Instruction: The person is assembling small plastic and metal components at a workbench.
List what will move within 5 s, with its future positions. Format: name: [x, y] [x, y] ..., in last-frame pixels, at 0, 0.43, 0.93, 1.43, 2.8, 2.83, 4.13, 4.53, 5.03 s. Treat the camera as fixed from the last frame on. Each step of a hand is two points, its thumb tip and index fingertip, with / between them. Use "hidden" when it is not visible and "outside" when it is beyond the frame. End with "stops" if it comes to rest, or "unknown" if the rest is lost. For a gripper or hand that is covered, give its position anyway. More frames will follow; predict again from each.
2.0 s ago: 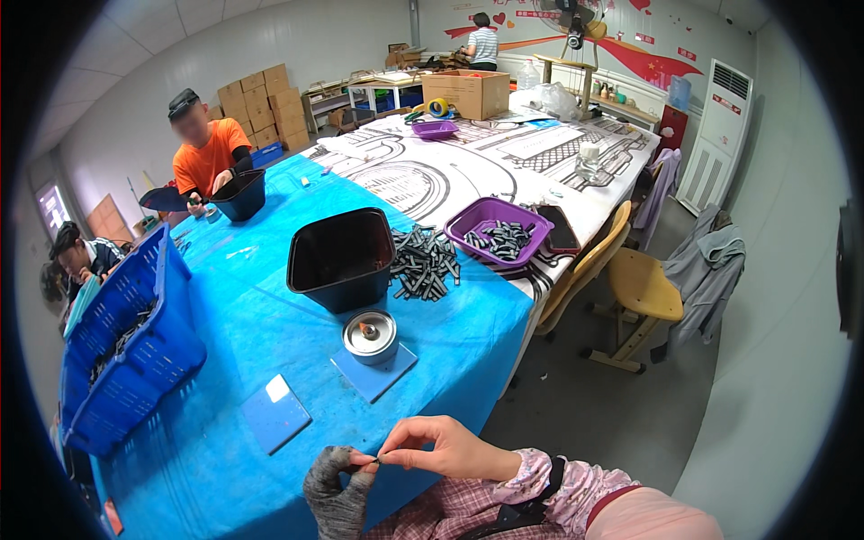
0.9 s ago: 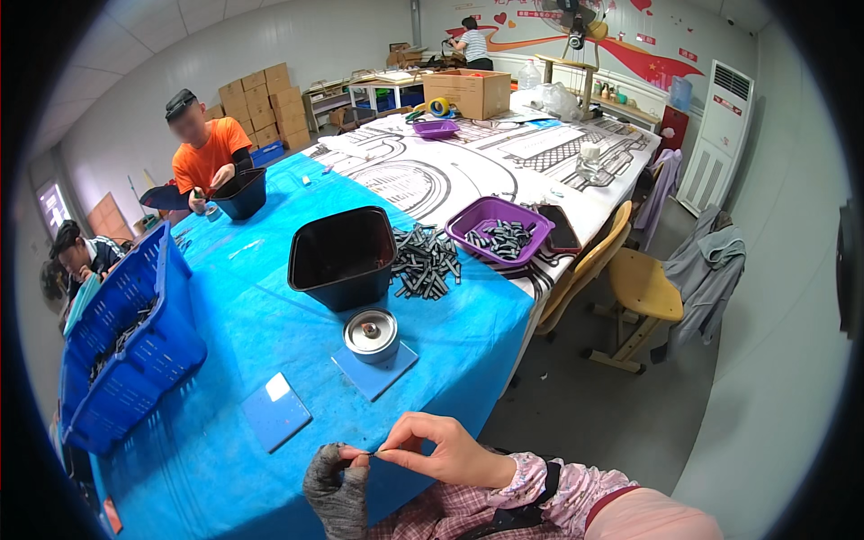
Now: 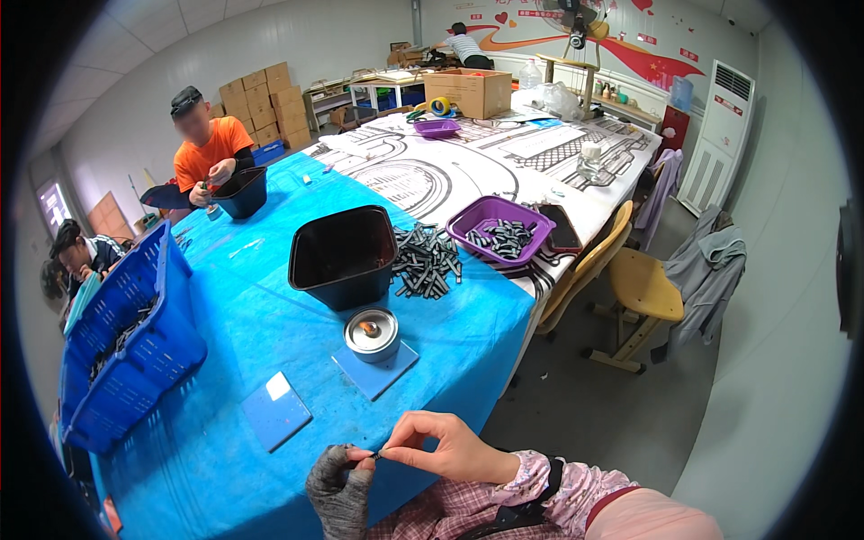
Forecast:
small black striped strip: [375, 455] [377, 452] [379, 452] [380, 323] [380, 325] [381, 325] hidden hidden [372, 456]
left hand: [376, 462]/[365, 447] [373, 458]/[365, 447] [375, 461]/[368, 452] [332, 429]/[343, 425] [337, 440]/[337, 420] [338, 440]/[337, 420] [364, 471]/[397, 432] [346, 470]/[388, 429] [372, 462]/[366, 455]
right hand: [395, 457]/[393, 452] [395, 449]/[390, 446] [399, 438]/[397, 438] [395, 319]/[400, 314] [395, 323]/[400, 319] [395, 323]/[400, 318] [380, 471]/[372, 457] [381, 470]/[373, 466] [389, 459]/[385, 447]

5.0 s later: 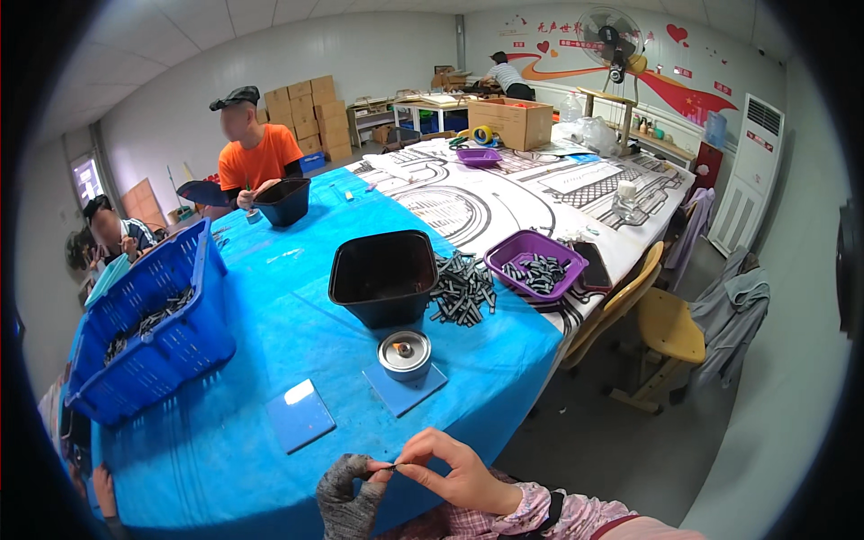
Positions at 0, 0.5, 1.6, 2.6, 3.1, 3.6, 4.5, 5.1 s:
small black striped strip: hidden hidden hidden hidden [493, 307] [492, 308] [420, 444] [414, 449]
left hand: [392, 473]/[387, 466] [392, 474]/[378, 458] [364, 450]/[360, 444] [364, 448]/[360, 435] [364, 447]/[361, 433] [365, 451]/[362, 439] [416, 458]/[398, 442] [411, 457]/[396, 444]
right hand: [409, 472]/[407, 460] [409, 471]/[405, 462] [478, 377]/[476, 371] [508, 304]/[511, 303] [507, 308]/[512, 306] [509, 310]/[511, 306] [430, 447]/[426, 435] [427, 450]/[423, 443]

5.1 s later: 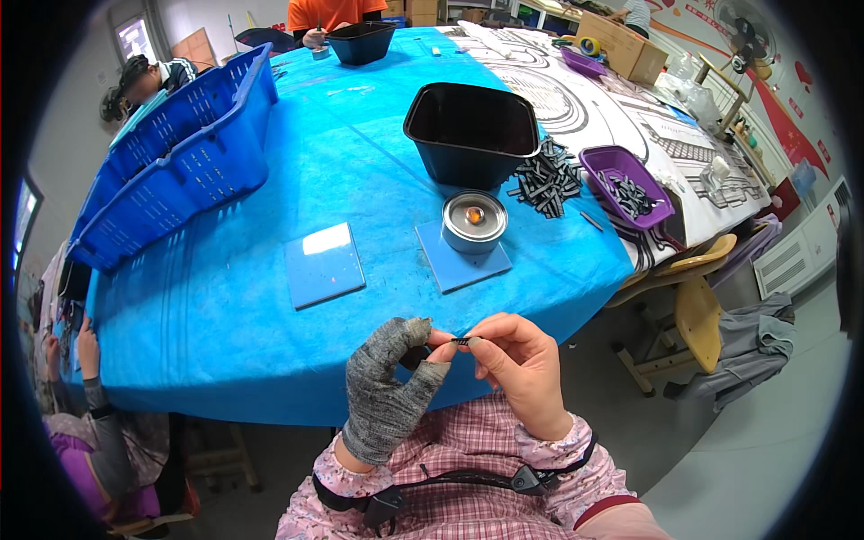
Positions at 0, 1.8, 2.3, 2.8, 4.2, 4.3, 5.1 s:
left hand: [454, 351]/[442, 330] [388, 309]/[408, 307] [378, 306]/[412, 306] [389, 310]/[408, 288] [461, 382]/[463, 291] [457, 380]/[461, 290] [399, 324]/[390, 313]

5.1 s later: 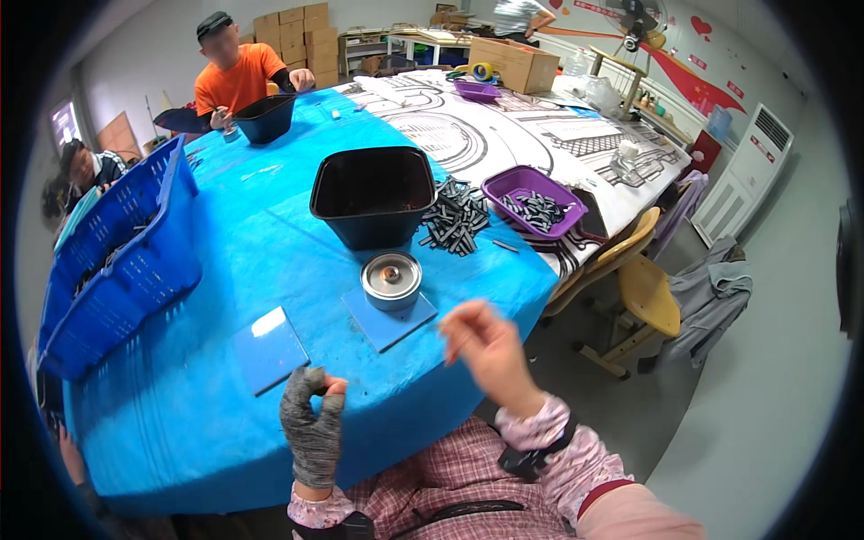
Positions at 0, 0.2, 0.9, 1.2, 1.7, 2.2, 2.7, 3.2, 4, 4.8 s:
small black striped strip: [505, 246] [505, 246] [505, 246] [501, 244] [473, 270] [386, 368] [397, 387] [392, 390] [390, 390] [398, 268]
left hand: [348, 390]/[338, 382] [348, 389]/[340, 384] [349, 392]/[340, 383] [346, 390]/[339, 381] [349, 394]/[339, 381] [379, 393]/[363, 379] [399, 401]/[378, 380] [390, 402]/[374, 385] [389, 400]/[375, 388] [345, 374]/[358, 402]
right hand: [455, 322]/[451, 320] [550, 212]/[548, 210] [505, 262]/[507, 253] [508, 257]/[511, 247] [485, 278]/[484, 272] [411, 393]/[406, 369] [411, 397]/[410, 387] [410, 396]/[403, 385] [409, 391]/[405, 386] [415, 267]/[420, 264]

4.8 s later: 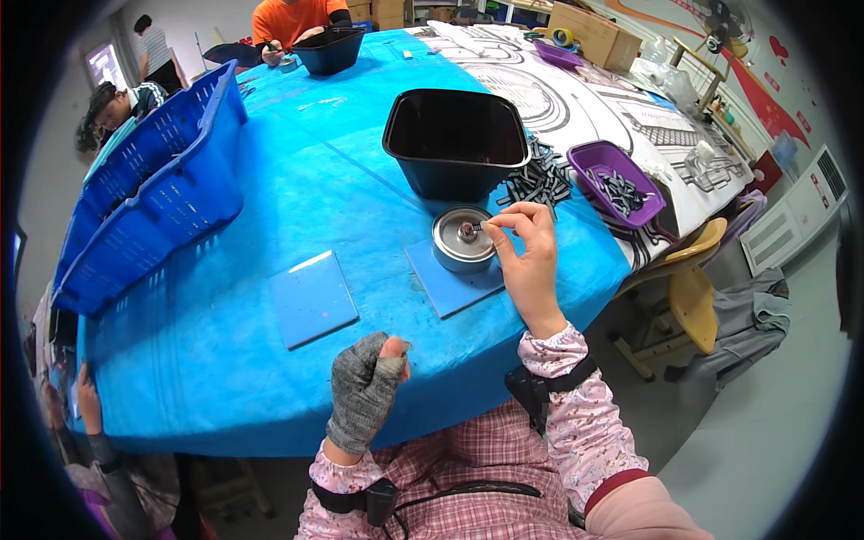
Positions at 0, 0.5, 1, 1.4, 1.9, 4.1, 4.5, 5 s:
small black striped strip: [478, 227] [478, 227] [478, 227] [478, 227] [436, 381] hidden hidden hidden
pile of black striped strips: [540, 177] [540, 177] [540, 177] [540, 177] [540, 177] [527, 175] [531, 182] [545, 200]
left hand: [402, 341]/[407, 371] [404, 343]/[411, 367] [404, 343]/[411, 367] [404, 341]/[410, 371] [492, 425]/[435, 313] [369, 340]/[385, 358] stops
right hand: [493, 228]/[499, 225] [494, 228]/[500, 227] [492, 229]/[499, 228] [494, 230]/[502, 229] [452, 370]/[434, 369] [509, 187]/[528, 158] [543, 232]/[543, 204] [565, 229]/[569, 212]

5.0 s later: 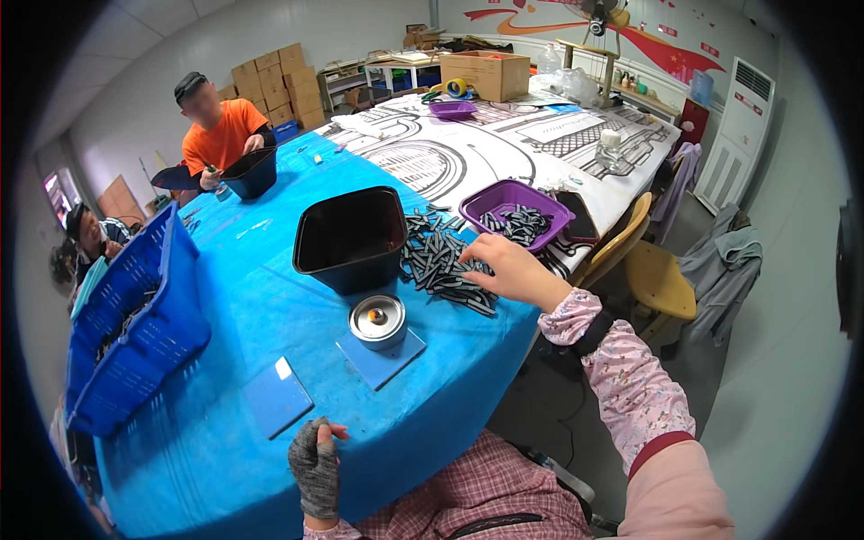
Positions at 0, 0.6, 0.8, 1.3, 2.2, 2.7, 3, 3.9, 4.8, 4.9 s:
small black striped strip: hidden hidden [403, 371] [379, 407] [383, 415] [381, 415] [382, 413] [379, 414] [406, 384] [405, 386]
left hand: [327, 422]/[343, 430] [329, 427]/[341, 429] [354, 423]/[347, 401] [389, 429]/[372, 416] [387, 427]/[362, 409] [379, 426]/[362, 414] [381, 427]/[366, 414] [374, 421]/[358, 409] unknown
right hand: [471, 281]/[471, 265] [469, 274]/[473, 272] [431, 350]/[435, 348] [398, 426]/[384, 400] [401, 414]/[393, 410] [396, 417]/[393, 413] [397, 414]/[397, 410] [390, 416]/[392, 410] [417, 380]/[420, 381] [414, 383]/[417, 384]

